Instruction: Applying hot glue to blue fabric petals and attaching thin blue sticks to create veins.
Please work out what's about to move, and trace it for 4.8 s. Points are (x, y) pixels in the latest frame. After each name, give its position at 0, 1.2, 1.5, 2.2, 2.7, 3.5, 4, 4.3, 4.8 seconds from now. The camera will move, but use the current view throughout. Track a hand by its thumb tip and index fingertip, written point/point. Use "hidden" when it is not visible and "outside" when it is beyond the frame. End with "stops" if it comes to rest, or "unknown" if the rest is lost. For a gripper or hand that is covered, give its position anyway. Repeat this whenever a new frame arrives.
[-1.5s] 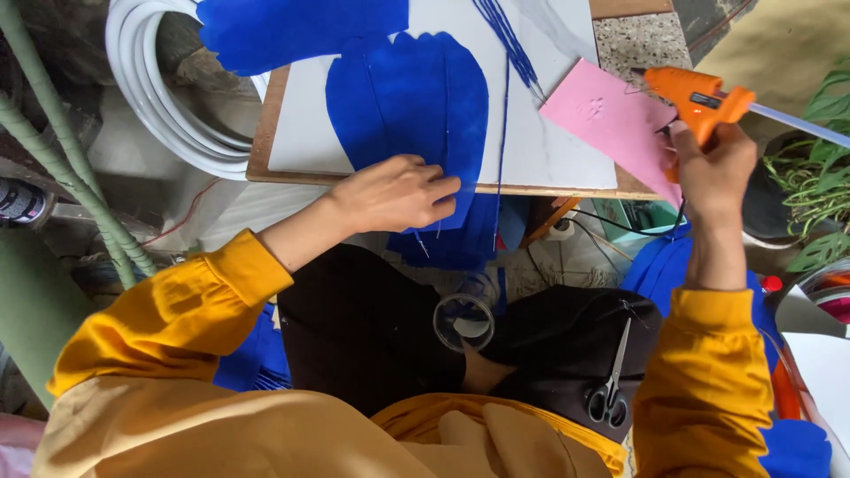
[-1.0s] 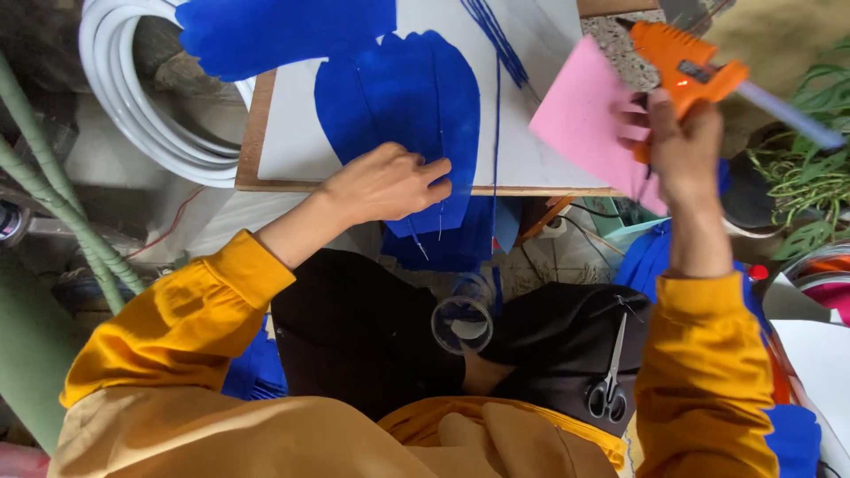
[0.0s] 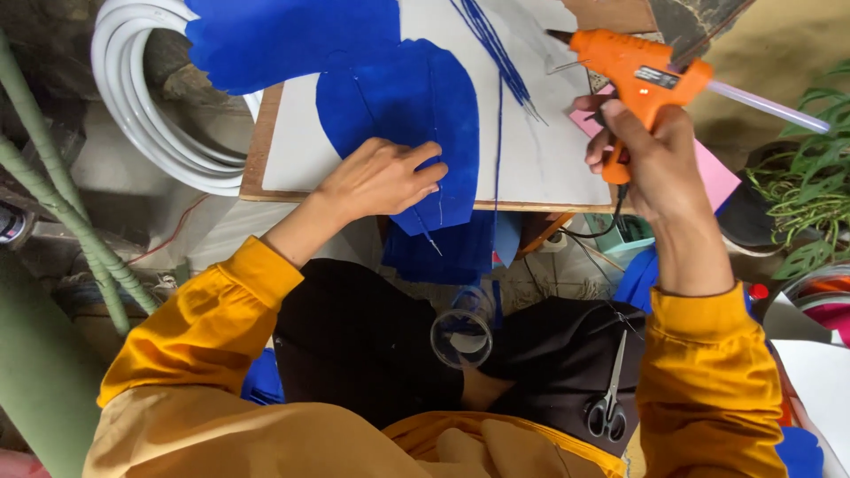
orange hot glue gun: (643, 77) (477, 46) (470, 47) (464, 47) (462, 43) (458, 38) stops
thin blue stick: (437, 137) (422, 130) (422, 129) (399, 119) (390, 106) stops
left hand: (430, 177)/(429, 167) (417, 164)/(423, 159) (421, 159)/(424, 150) (396, 142)/(405, 125) (391, 132)/(398, 113) stops
right hand: (611, 107)/(593, 107) (467, 72)/(476, 62) (462, 76)/(473, 65) (455, 76)/(468, 67) (454, 73)/(468, 61) (453, 70)/(468, 57) (451, 71)/(472, 54) (451, 63)/(472, 46) (454, 60)/(470, 47)

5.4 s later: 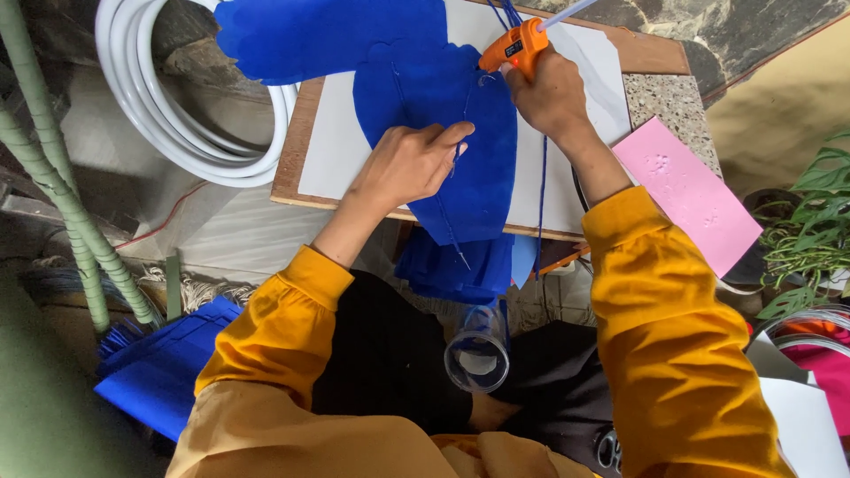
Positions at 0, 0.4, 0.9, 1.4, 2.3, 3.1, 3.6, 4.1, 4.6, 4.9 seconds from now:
orange hot glue gun: (518, 48) (516, 48) (521, 63) (523, 51) (520, 54) (531, 86) (537, 114) (540, 122) (546, 140) (548, 154)
right hand: (510, 72)/(527, 64) (508, 71)/(527, 71) (513, 87)/(531, 88) (514, 72)/(532, 78) (511, 76)/(530, 82) (520, 108)/(545, 121) (532, 130)/(552, 143) (536, 142)/(551, 152) (547, 161)/(561, 163) (547, 175)/(567, 180)

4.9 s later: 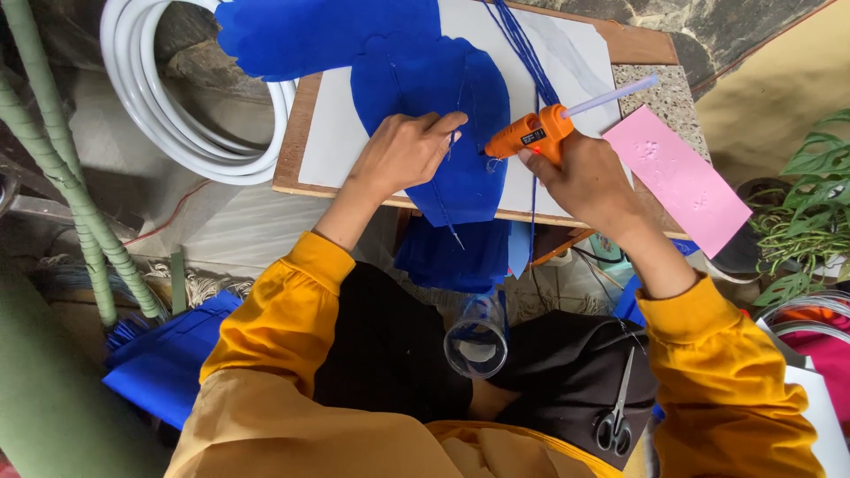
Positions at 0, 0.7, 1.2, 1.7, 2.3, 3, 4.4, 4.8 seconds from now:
orange hot glue gun: (535, 135) (540, 168) (543, 190) (546, 206) (547, 214) (772, 156) (714, 155) (714, 155)
thin blue stick: (458, 105) (459, 105) (460, 104) (460, 103) (460, 103) (468, 103) (475, 123) (488, 112)
left hand: (446, 126)/(465, 116) (447, 129)/(466, 118) (448, 129)/(467, 117) (448, 126)/(468, 113) (450, 128)/(458, 115) (453, 128)/(465, 109) (447, 117)/(446, 107) (438, 71)/(466, 33)
right hand: (535, 156)/(555, 161) (540, 189)/(567, 201) (543, 211)/(570, 220) (547, 229)/(572, 230) (545, 237)/(576, 253) (743, 174)/(738, 170) (499, 167)/(493, 157) (516, 182)/(511, 174)

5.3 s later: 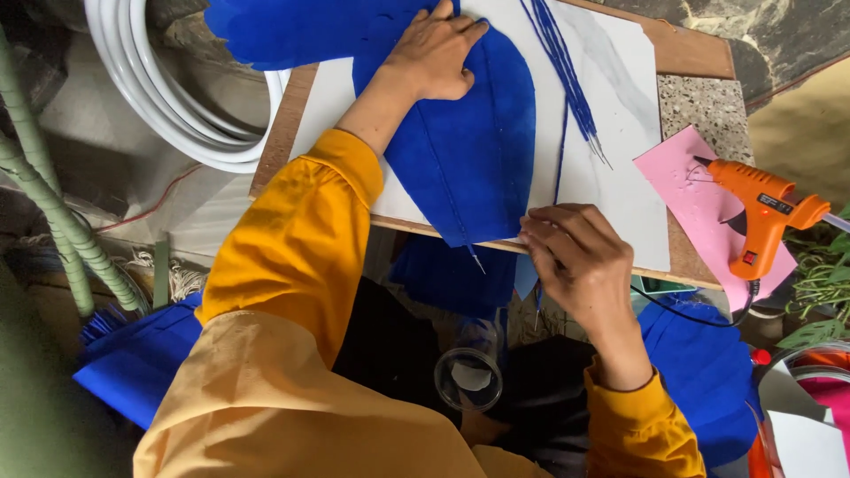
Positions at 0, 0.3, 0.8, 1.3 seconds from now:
thin blue stick: (499, 130) (498, 135) (518, 127) (514, 138)
left hand: (462, 69)/(481, 20) (460, 71)/(483, 18) (460, 69)/(462, 42) (469, 71)/(450, 71)
right hand: (525, 234)/(524, 227) (522, 242)/(523, 228) (567, 210)/(559, 208) (566, 233)/(550, 216)

